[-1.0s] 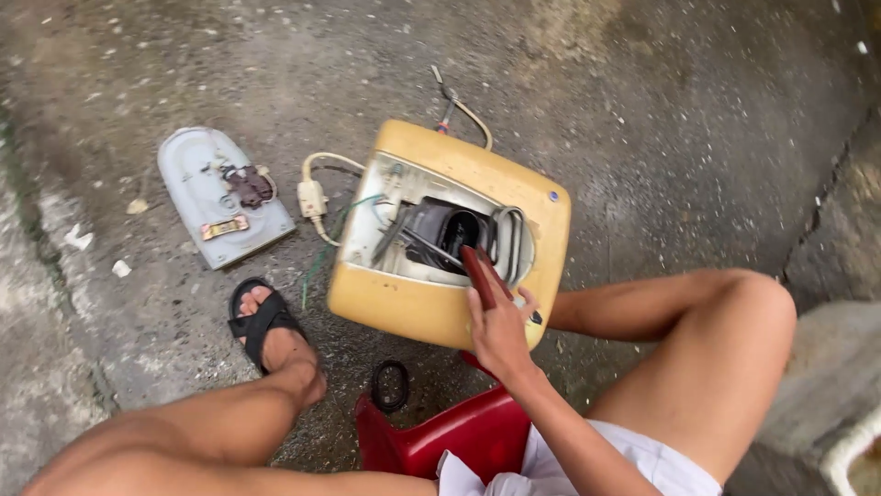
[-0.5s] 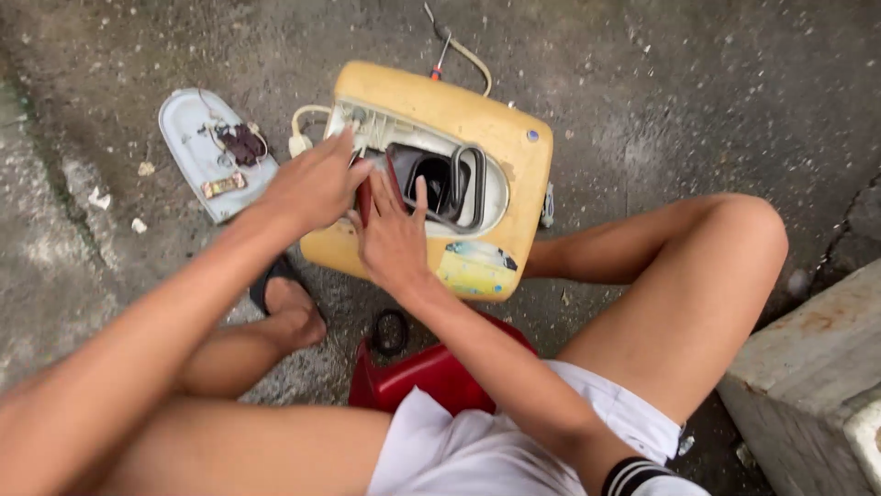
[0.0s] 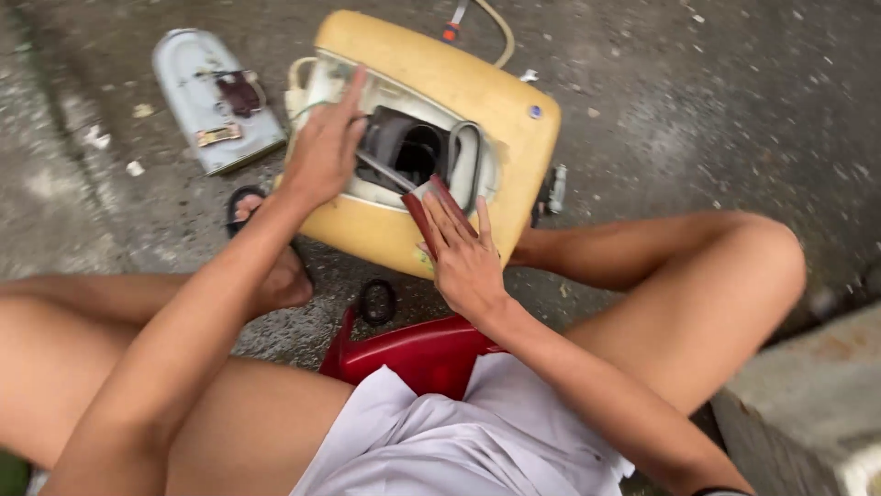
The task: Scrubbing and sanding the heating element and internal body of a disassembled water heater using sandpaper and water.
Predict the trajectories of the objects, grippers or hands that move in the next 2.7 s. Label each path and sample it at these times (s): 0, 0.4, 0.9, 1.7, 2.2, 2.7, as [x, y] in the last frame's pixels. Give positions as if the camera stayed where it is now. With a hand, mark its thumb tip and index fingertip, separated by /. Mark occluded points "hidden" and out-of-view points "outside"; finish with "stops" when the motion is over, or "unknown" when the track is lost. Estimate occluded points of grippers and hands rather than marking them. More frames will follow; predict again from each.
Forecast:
red folded sandpaper: [435, 209] [382, 164] [398, 162] [389, 185] [379, 181] [394, 176]
looped metal heating element: [447, 179] [447, 179] [456, 173] [433, 170] [421, 170] [432, 171]
left hand: [365, 122]/[361, 66] [353, 113]/[347, 68] [381, 135]/[377, 109] [384, 132]/[379, 112] [374, 127]/[370, 111] [380, 125]/[376, 104]
right hand: [418, 244]/[423, 201] [362, 202]/[370, 157] [377, 210]/[386, 185] [587, 235]/[585, 230] [554, 196]/[562, 200] [559, 133]/[565, 127]

